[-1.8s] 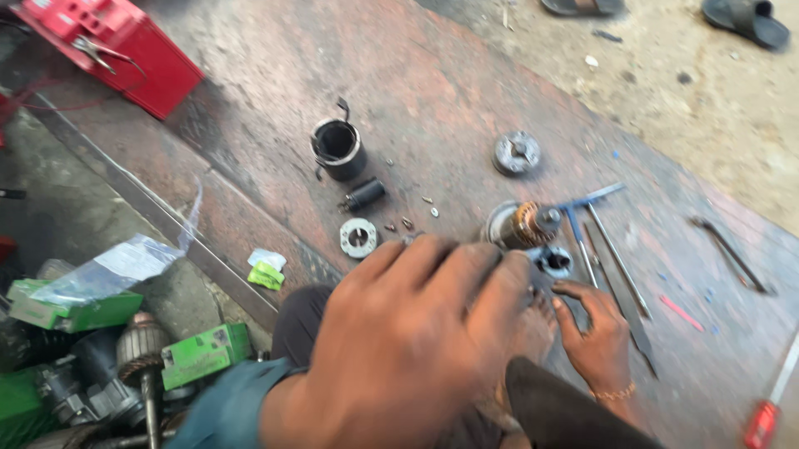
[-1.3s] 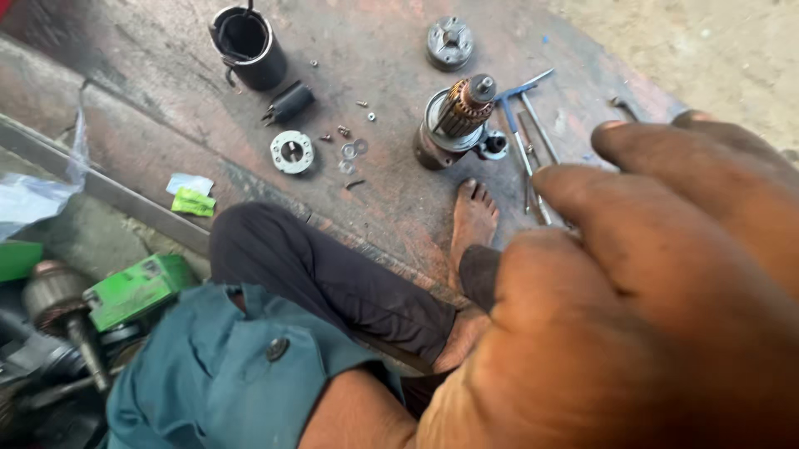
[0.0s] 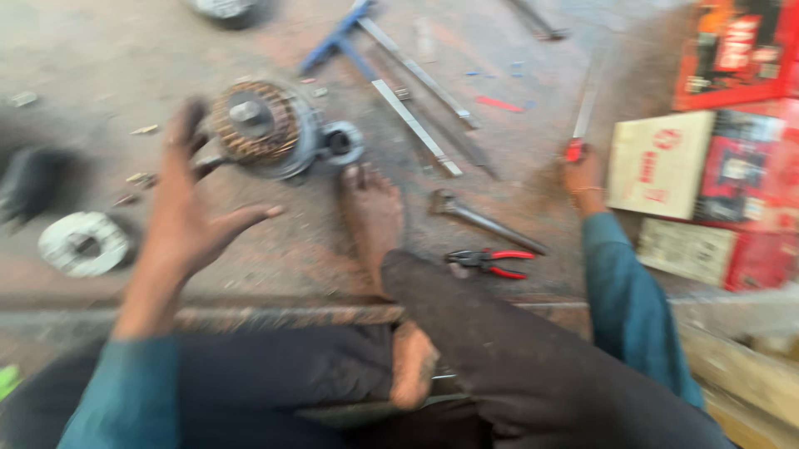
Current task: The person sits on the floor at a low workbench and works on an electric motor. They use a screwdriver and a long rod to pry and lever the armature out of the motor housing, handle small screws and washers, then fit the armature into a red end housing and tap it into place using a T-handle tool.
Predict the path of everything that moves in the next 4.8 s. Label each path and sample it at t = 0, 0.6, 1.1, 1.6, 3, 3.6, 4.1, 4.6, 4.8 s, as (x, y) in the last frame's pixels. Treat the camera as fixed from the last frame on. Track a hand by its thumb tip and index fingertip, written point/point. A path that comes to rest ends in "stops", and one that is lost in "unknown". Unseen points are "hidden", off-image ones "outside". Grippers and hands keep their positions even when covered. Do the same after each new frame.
motor armature with metal end housing: (262, 127) (270, 126) (287, 124) (310, 122) (303, 124) (296, 130) (305, 120) (305, 129) (302, 128)
long red-handled screwdriver: (583, 118) (423, 205) (386, 213) (404, 222) (388, 220) (429, 238) (558, 148) outside outside
left hand: (278, 211)/(189, 100) (299, 193)/(220, 70) (321, 181)/(240, 93) (339, 176)/(255, 107) (336, 182)/(251, 75) (283, 150)/(246, 116) (324, 180)/(325, 162) (326, 190)/(323, 185) (325, 192)/(322, 191)
right hand: (554, 139)/(582, 120) (489, 244)/(474, 203) (445, 260)/(426, 206) (460, 274)/(442, 220) (446, 270)/(422, 218) (479, 305)/(484, 256) (561, 219)/(556, 204) (437, 20)/(425, 31) (395, 30)/(387, 39)

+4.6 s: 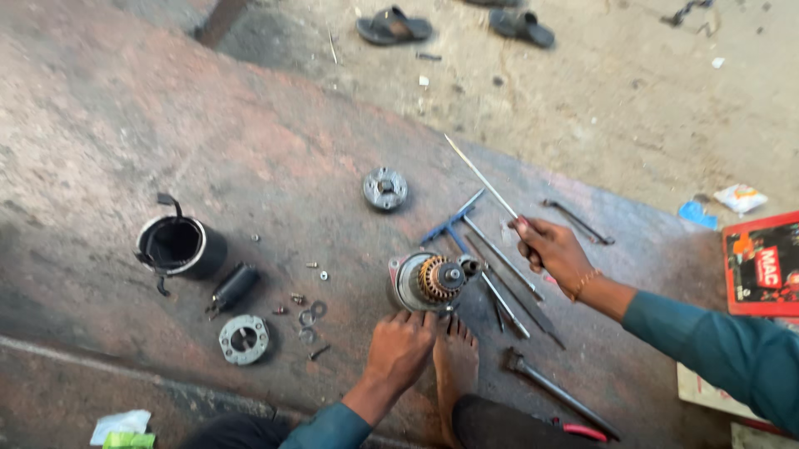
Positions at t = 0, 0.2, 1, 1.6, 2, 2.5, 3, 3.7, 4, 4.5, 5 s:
long red-handled screwdriver: (497, 197) (471, 201) (437, 219) (437, 220) (436, 220) (436, 218) (520, 289) (511, 263) (507, 244) (506, 242) (499, 244)
left hand: (427, 327)/(426, 323) (427, 329)/(425, 328) (432, 329)/(428, 328) (441, 332)/(432, 327) (455, 341)/(452, 329) (435, 342)/(426, 330) (405, 288)/(402, 257) (408, 294)/(410, 257) (406, 295)/(408, 249) (405, 301)/(409, 256) (405, 293)/(407, 256)
right hand: (521, 226)/(510, 229) (492, 227)/(483, 231) (457, 235)/(449, 242) (454, 234)/(447, 243) (454, 234)/(446, 241) (454, 233)/(445, 242) (487, 313)/(493, 307) (470, 313)/(485, 296) (473, 291)/(489, 281) (474, 296)/(493, 286) (472, 310)/(483, 295)

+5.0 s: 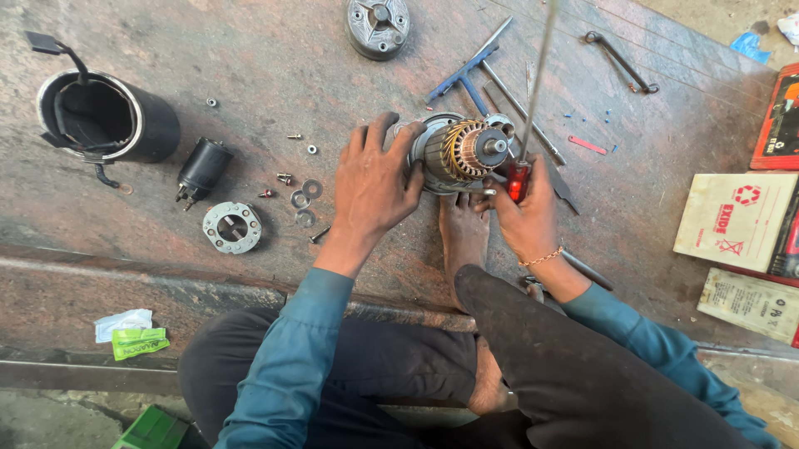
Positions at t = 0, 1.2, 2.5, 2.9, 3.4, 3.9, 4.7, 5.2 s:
long red-handled screwdriver: (533, 100) (520, 230) (523, 226) (496, 227) (509, 227) (542, 223) (531, 216) (524, 222)
left hand: (416, 168)/(418, 122) (415, 148)/(412, 126) (413, 147)/(413, 130) (404, 142)/(412, 131) (414, 145)/(411, 128) stops
right hand: (491, 183)/(505, 165) (587, 285)/(560, 239) (584, 292)/(540, 240) (535, 281)/(514, 236) (569, 298)/(524, 239) (640, 275)/(562, 235) (615, 269)/(557, 229) (584, 274)/(555, 230)

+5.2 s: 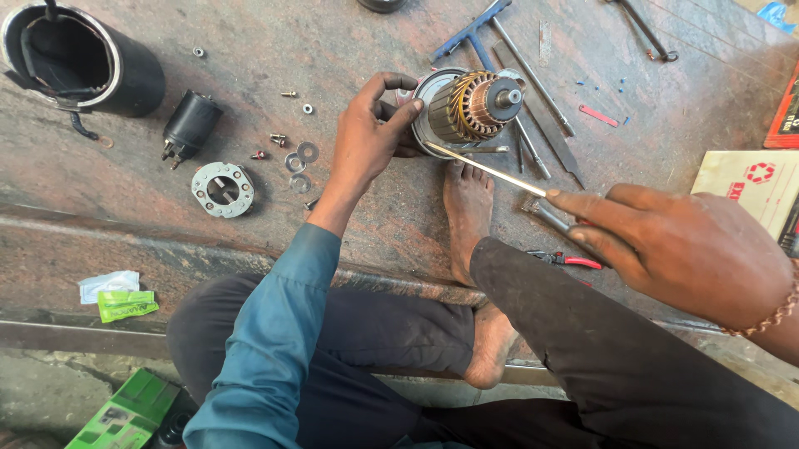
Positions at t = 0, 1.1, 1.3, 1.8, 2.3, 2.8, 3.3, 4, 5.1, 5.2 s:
long red-handled screwdriver: (531, 190) (526, 193) (530, 182) (528, 180) (508, 181) (514, 189) stops
right hand: (591, 244)/(562, 199) (581, 246)/(534, 202) (594, 228)/(547, 189) (580, 224)/(533, 185) (555, 234)/(512, 180) (559, 242)/(518, 190) (573, 239)/(511, 189) (575, 241)/(527, 198) (568, 235)/(525, 191) (561, 236)/(521, 184)

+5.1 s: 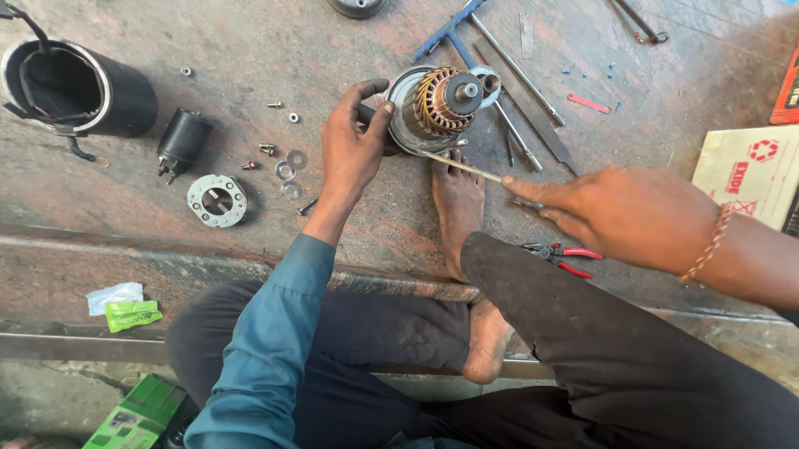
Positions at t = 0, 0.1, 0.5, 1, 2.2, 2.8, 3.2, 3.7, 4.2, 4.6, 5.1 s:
motor armature with metal end housing: (433, 106) (433, 108) (444, 125) (444, 126) (456, 123) (460, 125) (458, 124) (456, 122) (463, 125) (460, 104) (458, 104)
long red-handled screwdriver: (502, 181) (499, 181) (503, 204) (497, 199) (507, 199) (525, 205) (503, 204) (483, 190) (500, 207) (497, 194) (500, 175)
left hand: (389, 107)/(385, 82) (392, 113)/(387, 83) (387, 133)/(399, 122) (392, 115)/(393, 131) (416, 148)/(422, 157) (421, 161)/(429, 159) (427, 165)/(434, 149) (409, 141)/(399, 129) (418, 168)/(429, 35) (439, 155)/(392, 59) (434, 142)/(391, 62)
right hand: (550, 226)/(506, 185) (541, 228)/(500, 178) (545, 244)/(505, 201) (539, 238)/(492, 194) (548, 244)/(505, 197) (563, 246)/(520, 200) (540, 251)/(500, 196) (524, 246)/(487, 188) (534, 258)/(497, 202) (531, 246)/(495, 189) (537, 223)/(496, 170)

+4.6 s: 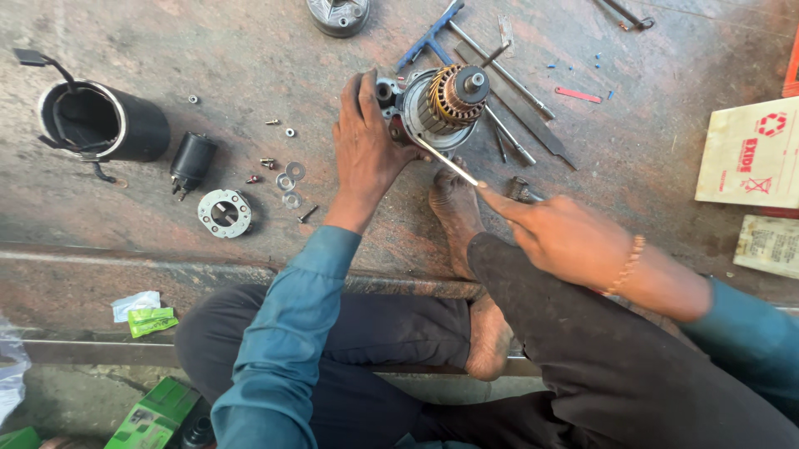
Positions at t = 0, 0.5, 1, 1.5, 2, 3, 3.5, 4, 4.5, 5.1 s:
motor armature with metal end housing: (441, 105) (438, 105) (437, 105) (432, 129) (436, 127) (439, 134) (415, 140) (413, 135) stops
long red-handled screwdriver: (479, 186) (481, 167) (560, 207) (550, 187) (531, 179) (547, 171) (538, 212) (510, 196) (500, 190) (494, 194)
left hand: (427, 156)/(370, 69) (421, 144)/(368, 71) (411, 150)/(374, 53) (420, 180)/(386, 115) (426, 180)/(393, 102) (408, 175)/(407, 95) (371, 167)/(409, 93) (379, 171)/(398, 94) (386, 169)/(397, 88) (392, 174)/(408, 91)
right hand: (517, 234)/(477, 181) (521, 211)/(477, 163) (570, 248)/(559, 195) (559, 219)/(551, 181) (548, 211)/(537, 174) (567, 202)/(549, 162) (570, 252)/(544, 200) (531, 243)/(516, 196) (516, 232)/(501, 190) (513, 236)/(498, 190)

